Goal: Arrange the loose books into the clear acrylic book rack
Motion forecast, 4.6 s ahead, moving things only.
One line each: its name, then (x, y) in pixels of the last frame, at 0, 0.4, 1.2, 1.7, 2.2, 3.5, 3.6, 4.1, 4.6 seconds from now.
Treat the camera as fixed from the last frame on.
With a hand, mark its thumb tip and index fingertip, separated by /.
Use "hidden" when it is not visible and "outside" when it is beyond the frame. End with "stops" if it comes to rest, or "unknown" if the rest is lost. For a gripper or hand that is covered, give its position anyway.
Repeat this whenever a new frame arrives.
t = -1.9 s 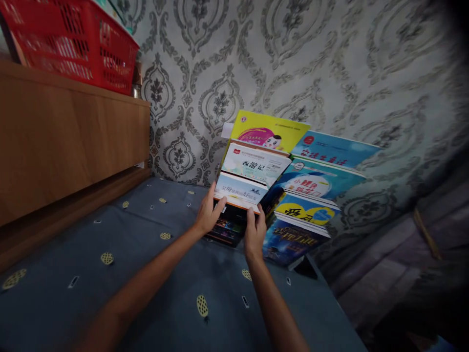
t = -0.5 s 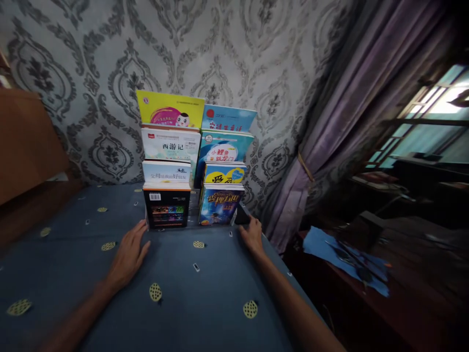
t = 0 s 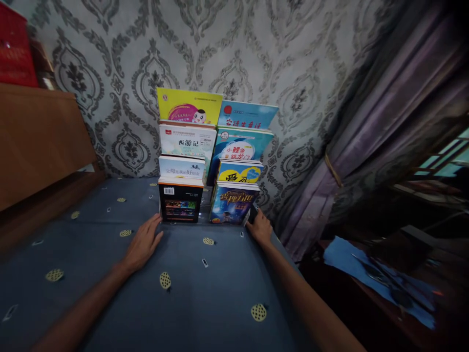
black smartphone: (252, 214) (254, 212) (255, 216) (255, 218) (265, 222) stops
left hand: (161, 232)/(163, 219) (161, 232)/(164, 223) (164, 236)/(167, 230) (153, 200)/(152, 188) (158, 182)/(158, 173) (223, 203)/(212, 182) (222, 199)/(210, 181) (225, 200)/(218, 182) (226, 199)/(216, 180)
right hand: (246, 219)/(259, 210) (246, 216)/(258, 207) (248, 220)/(261, 212) (264, 213)/(270, 211) (203, 209)/(208, 190) (262, 197)/(261, 189) (260, 196)/(258, 188) (256, 195)/(254, 186) (259, 193)/(254, 186)

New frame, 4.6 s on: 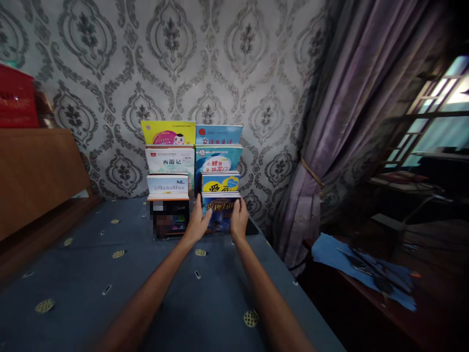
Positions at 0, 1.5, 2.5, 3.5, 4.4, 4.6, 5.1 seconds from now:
left hand: (210, 208)/(200, 192) (180, 157)/(180, 141) (291, 348)/(293, 330) (200, 270)/(209, 257) (164, 248)/(170, 244) (158, 245)/(164, 242) (155, 245)/(160, 241)
right hand: (238, 200)/(236, 194) (225, 161)/(226, 149) (147, 209)/(145, 210) unknown

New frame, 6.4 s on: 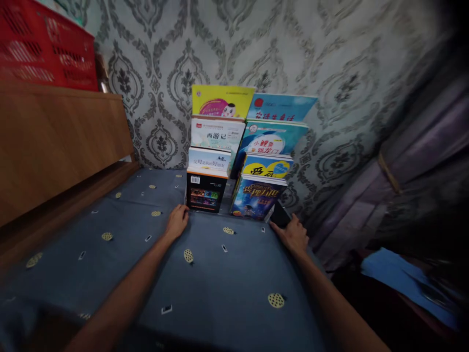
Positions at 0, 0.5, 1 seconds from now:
left hand: (186, 212)/(190, 211) (187, 213)/(191, 212) (197, 220)/(204, 221)
right hand: (271, 220)/(294, 214) (282, 214)/(302, 218) unknown

